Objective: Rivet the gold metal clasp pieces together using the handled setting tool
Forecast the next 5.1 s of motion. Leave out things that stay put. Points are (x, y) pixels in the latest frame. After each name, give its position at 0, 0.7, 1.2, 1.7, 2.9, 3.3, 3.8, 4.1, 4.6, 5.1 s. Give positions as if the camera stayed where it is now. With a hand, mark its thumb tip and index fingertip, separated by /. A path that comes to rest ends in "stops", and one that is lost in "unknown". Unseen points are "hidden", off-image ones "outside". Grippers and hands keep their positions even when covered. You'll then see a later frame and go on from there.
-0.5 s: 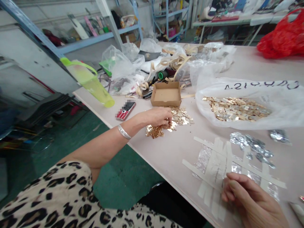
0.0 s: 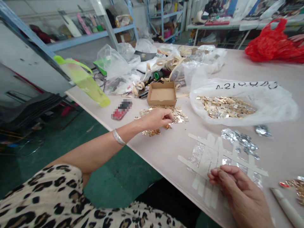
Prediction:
white-handled setting tool: (287, 208) (287, 208) (287, 208) (287, 208) (287, 208) (286, 208) (285, 208) (285, 209) (256, 187) (229, 170)
square gold clasp plate: (171, 120) (209, 161) (209, 166) (211, 165) (209, 167) stops
small silver washer: hidden hidden hidden hidden (222, 152) (209, 164) (208, 166) hidden hidden hidden
left hand: (169, 122)/(171, 122) (210, 165)/(214, 160) (205, 166)/(213, 168) (205, 175)/(212, 172) (205, 176)/(210, 173) (204, 176)/(208, 172) stops
right hand: (218, 173)/(218, 169) (213, 166)/(212, 163) (215, 170)/(215, 165) (218, 183)/(210, 174) (228, 154)/(223, 153) (214, 167)/(210, 164) (229, 171)/(229, 165) (282, 208)/(294, 201) outside (280, 173)/(267, 180)

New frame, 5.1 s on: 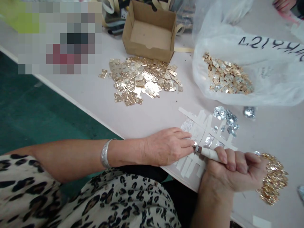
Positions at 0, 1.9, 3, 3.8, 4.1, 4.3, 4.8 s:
white-handled setting tool: (222, 157) (303, 221) (228, 168) (221, 160) (228, 174) (238, 179) (260, 196)
square gold clasp plate: (194, 146) (205, 152) (192, 149) (189, 148) (187, 148) (190, 149) (191, 150)
left hand: (188, 154)/(191, 151) (199, 149)/(198, 151) (184, 163)/(187, 159) (180, 163)/(187, 156) (181, 163)/(183, 157) (183, 161)/(178, 157) (189, 154)/(190, 144)
right hand: (267, 160)/(250, 164) (300, 190)/(283, 201) (253, 163)/(248, 176) (261, 161)/(250, 171) (233, 157)/(224, 172) (280, 179)/(261, 196) (228, 164)/(228, 169)

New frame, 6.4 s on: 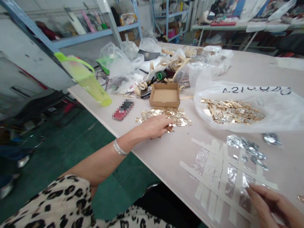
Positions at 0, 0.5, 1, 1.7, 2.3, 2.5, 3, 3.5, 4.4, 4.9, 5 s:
square gold clasp plate: (170, 128) (173, 128) (205, 165) (214, 175) (215, 179) (216, 181) (216, 181) (217, 176) (216, 175) stops
small gold clasp fitting: hidden hidden (228, 185) (216, 180) (214, 184) (216, 183) (217, 183) hidden hidden hidden hidden
small silver washer: hidden hidden hidden hidden hidden hidden hidden hidden (235, 153) (215, 173) (215, 175)
left hand: (166, 128)/(171, 128) (173, 129)/(174, 130) (211, 165)/(208, 164) (212, 180)/(220, 172) (211, 183)/(223, 179) (215, 189)/(227, 185) (211, 183)/(217, 179) (209, 185)/(218, 181) stops

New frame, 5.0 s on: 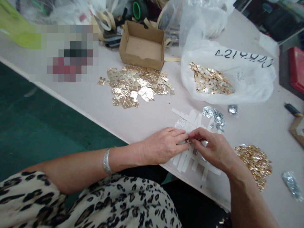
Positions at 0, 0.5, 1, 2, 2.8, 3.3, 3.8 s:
white-handled setting tool: hidden hidden (251, 165) (213, 148) (225, 152) (235, 160) (247, 170)
square gold clasp plate: (188, 141) (189, 140) (190, 142) (189, 141) (188, 140) (188, 139) (200, 142)
left hand: (181, 150)/(188, 146) (181, 148)/(190, 145) (180, 148)/(189, 146) (182, 149)/(186, 147) (182, 150)/(186, 147) (183, 146)/(181, 147) (192, 142)/(191, 144)
right hand: (194, 140)/(190, 139) (207, 143)/(206, 138) (249, 166)/(256, 155) (240, 141)/(237, 157) (226, 141)/(229, 159) unknown

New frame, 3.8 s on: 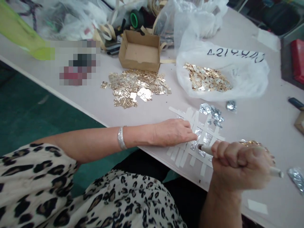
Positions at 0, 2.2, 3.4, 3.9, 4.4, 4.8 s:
white-handled setting tool: (237, 160) hidden (229, 168) stops
square gold clasp plate: (196, 137) (188, 144) hidden hidden hidden hidden
square gold clasp plate: hidden hidden hidden (148, 96) (161, 101) (182, 128)
left hand: (188, 138)/(188, 139) (185, 147)/(188, 139) (154, 84)/(155, 86) (147, 95)/(149, 98) (157, 101)/(161, 101) (180, 131)/(184, 126)

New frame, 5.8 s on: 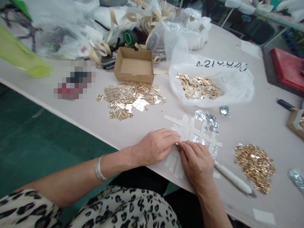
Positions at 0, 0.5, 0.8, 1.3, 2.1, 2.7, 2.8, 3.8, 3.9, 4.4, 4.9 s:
white-handled setting tool: (234, 178) (234, 178) (234, 178) (234, 178) (234, 178) (234, 178) (234, 178) (234, 178) (234, 178) (250, 171) (207, 150)
small silver washer: hidden hidden (206, 128) (205, 126) (207, 128) (207, 129) (197, 136) (177, 142) (178, 143) hidden hidden
left hand: (172, 144)/(181, 142) (173, 150)/(181, 148) (174, 150)/(180, 147) (174, 151)/(180, 147) (174, 150)/(179, 148) stops
right hand: (183, 149)/(180, 146) (218, 140)/(217, 135) (210, 130)/(208, 125) (209, 129)/(204, 125) (211, 131)/(207, 127) (208, 133)/(207, 130) (197, 137)/(199, 134) (206, 152)/(210, 147) (217, 164)/(221, 157) (261, 172)/(265, 162) (228, 140)/(227, 157)

